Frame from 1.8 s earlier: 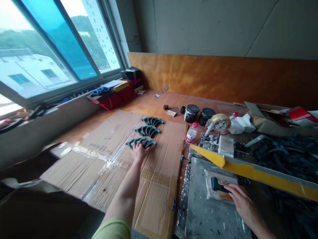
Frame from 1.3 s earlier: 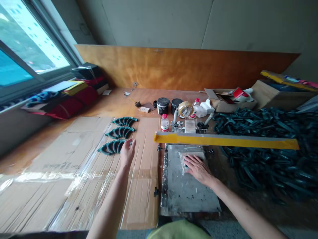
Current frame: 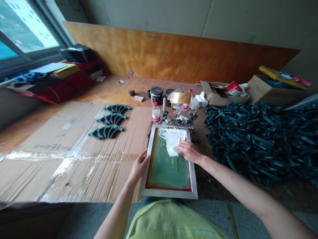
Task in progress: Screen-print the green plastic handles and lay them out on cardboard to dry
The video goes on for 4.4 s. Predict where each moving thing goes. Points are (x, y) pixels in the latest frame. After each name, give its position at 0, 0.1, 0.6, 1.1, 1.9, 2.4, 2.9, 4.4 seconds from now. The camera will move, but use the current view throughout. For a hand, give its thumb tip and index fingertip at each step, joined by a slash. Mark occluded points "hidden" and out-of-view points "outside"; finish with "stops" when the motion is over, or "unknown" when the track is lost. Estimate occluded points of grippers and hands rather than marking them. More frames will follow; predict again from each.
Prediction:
screen-printing frame with green mesh: (169, 163) (169, 163) (170, 164) (180, 135) (177, 118) (177, 118) (174, 161) (174, 162)
small ink-covered squeegee: (177, 149) (179, 151) (178, 141) (178, 121) (178, 121) (178, 121) (178, 121) (179, 124)
green plastic handle: hidden hidden hidden (178, 149) (149, 159) (128, 168) stops
left hand: (150, 156)/(148, 151) (150, 156)/(148, 151) (149, 155)/(148, 150) (134, 121)/(146, 125) unknown
right hand: (184, 149)/(179, 151) (184, 150)/(181, 153) (177, 144)/(173, 140) (191, 138)/(191, 136) (229, 158)/(226, 156) (186, 150)/(183, 146) (195, 139)/(193, 139) (184, 124)/(181, 114)

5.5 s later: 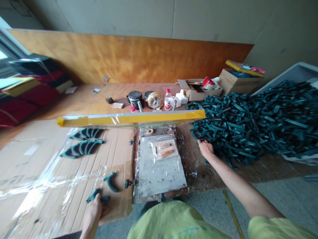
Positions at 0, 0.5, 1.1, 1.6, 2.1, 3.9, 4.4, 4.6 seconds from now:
screen-printing frame with green mesh: (139, 121) (139, 121) (153, 167) (156, 164) (156, 164) (148, 118) (151, 118) (152, 119)
small ink-covered squeegee: hidden hidden (158, 128) (161, 149) (162, 150) hidden hidden hidden
green plastic handle: hidden hidden hidden hidden hidden (186, 136) (160, 151) (156, 154)
right hand: (203, 144)/(200, 142) (164, 150)/(161, 149) (175, 132)/(171, 128) (167, 147)/(164, 150) (164, 149)/(160, 150) (188, 134)/(186, 134) (165, 143)/(168, 140) (158, 159)/(154, 151)

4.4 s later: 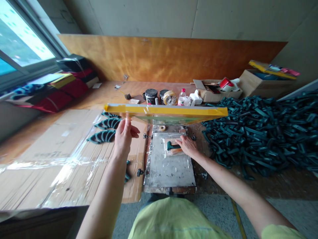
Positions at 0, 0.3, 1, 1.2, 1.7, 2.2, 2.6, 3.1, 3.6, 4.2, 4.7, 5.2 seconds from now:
screen-printing frame with green mesh: (166, 115) (167, 116) (167, 159) (166, 159) (166, 159) (168, 132) (167, 114) (167, 114) (167, 114) (166, 156) stops
small ink-covered squeegee: hidden hidden (171, 133) (174, 144) (169, 138) (170, 119) (170, 119) (170, 119) (170, 119) (170, 119) (171, 142) (174, 149)
green plastic handle: (173, 146) (170, 148) hidden hidden hidden (172, 145) (169, 143) (101, 192) (108, 185) (105, 186) stops
left hand: (130, 119)/(135, 123) (126, 116)/(136, 122) (144, 159)/(143, 154) (144, 159)/(143, 155) (144, 158)/(143, 154) (126, 123)/(138, 126) (152, 142)/(157, 145) (105, 190)/(115, 192) (113, 177)/(108, 191) (135, 148)/(140, 148) (144, 161)/(143, 157) (143, 161)/(143, 157)
right hand: (177, 141)/(180, 138) (169, 154)/(165, 146) (173, 137)/(172, 137) (179, 145)/(177, 148) (173, 141)/(169, 138) unknown

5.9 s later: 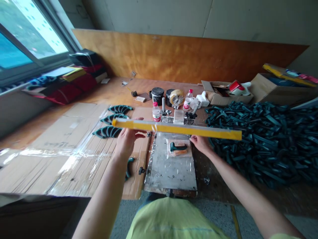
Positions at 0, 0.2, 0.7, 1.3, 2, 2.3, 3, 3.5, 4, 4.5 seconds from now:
screen-printing frame with green mesh: (176, 129) (176, 116) (182, 117) (182, 117) (182, 117) (182, 117) (182, 117) (173, 148) (169, 161) (169, 162)
small ink-covered squeegee: (178, 117) (178, 117) (178, 117) (178, 117) (178, 117) (178, 117) (178, 117) (178, 117) (176, 135) (174, 146)
green plastic handle: (129, 167) (129, 167) (129, 167) (129, 167) (127, 165) (120, 159) (112, 142) (112, 145) stops
green plastic handle: (122, 170) (122, 170) (122, 170) (122, 170) (122, 168) (115, 161) (106, 142) (106, 145) stops
green plastic handle: (115, 175) (115, 175) (115, 175) (115, 175) (115, 172) (108, 162) (100, 142) (100, 146) stops
green plastic handle: (107, 181) (107, 181) (107, 181) (107, 181) (107, 179) (100, 165) (93, 143) (94, 147) stops
green plastic handle: (177, 147) (177, 147) (138, 171) (100, 191) (100, 189) (93, 172) (86, 147) (88, 149) stops
green plastic handle: hidden hidden hidden (210, 142) (177, 147) (174, 147) (177, 147) stops
left hand: (132, 120)/(141, 123) (135, 119)/(144, 123) (134, 168)/(139, 170) (104, 186)/(110, 195) (128, 169)/(120, 174) (120, 165)/(112, 166) (112, 142)/(103, 142) (134, 132)/(144, 134) (148, 155)/(147, 150) (148, 156)/(147, 152)
right hand: (190, 139)/(191, 139) (183, 149)/(183, 146) (188, 149)/(186, 148) (210, 142)/(208, 141) (182, 149)/(177, 147) (181, 149)/(175, 146) (178, 164)/(174, 162) (197, 127)/(196, 123) (179, 138)/(177, 139) (180, 145)/(177, 148)

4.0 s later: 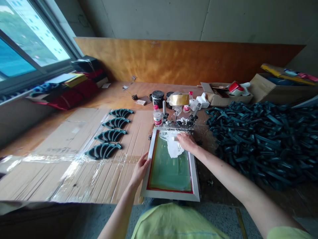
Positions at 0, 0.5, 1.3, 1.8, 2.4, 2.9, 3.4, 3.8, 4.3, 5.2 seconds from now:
screen-printing frame with green mesh: (171, 165) (172, 165) (181, 126) (167, 119) (167, 119) (175, 121) (174, 159) (170, 164) (170, 164) (178, 122)
small ink-covered squeegee: (177, 137) (176, 148) hidden hidden hidden hidden (178, 124) (177, 134) (177, 145) hidden
green plastic handle: (178, 150) (178, 150) (178, 150) (158, 168) (132, 174) stops
green plastic handle: hidden hidden hidden hidden (195, 148) (178, 150) hidden hidden hidden (177, 151)
left hand: (150, 159)/(149, 153) (150, 159)/(149, 155) (135, 122)/(145, 126) (157, 163)/(161, 169) (140, 171)/(131, 183) (129, 119)/(143, 126) (135, 153)/(145, 151) (149, 168)/(145, 160) (148, 168)/(147, 161) (131, 118)/(144, 122)
right hand: (180, 141)/(178, 142) (181, 148)/(178, 151) (190, 139)/(191, 135) (175, 168)/(173, 166) (198, 151)/(195, 149) (181, 154)/(178, 148) (197, 141)/(194, 139) (178, 138)/(177, 136) (182, 147)/(178, 149) (187, 147)/(188, 140)

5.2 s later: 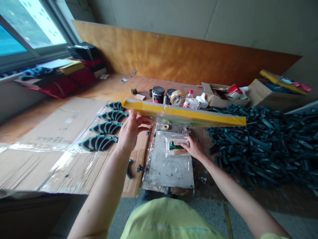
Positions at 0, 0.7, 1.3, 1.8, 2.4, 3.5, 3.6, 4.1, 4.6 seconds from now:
screen-printing frame with green mesh: (181, 116) (179, 113) (179, 113) (174, 150) (168, 158) (181, 114) (180, 113) (177, 112) (177, 112)
small ink-covered squeegee: hidden hidden hidden (178, 120) (177, 147) hidden hidden hidden hidden
green plastic handle: (175, 147) (119, 172) (124, 171) stops
green plastic handle: hidden hidden (180, 145) hidden hidden (176, 146) (176, 146) (117, 172) (121, 176)
left hand: (134, 109)/(146, 115) (125, 169)/(129, 177) (132, 132)/(135, 135) (137, 137)/(144, 139) (147, 157)/(146, 152) (137, 109)/(146, 115) (140, 117)/(148, 120) (125, 171)/(129, 176) (125, 165)/(121, 175)
right hand: (184, 144)/(186, 138) (206, 149)/(205, 149) (188, 148)/(183, 144) (191, 140)/(188, 135) (181, 144)/(177, 147) (187, 140)/(187, 137) (181, 148)/(179, 143) (201, 147)/(196, 146) (198, 144)/(198, 141)

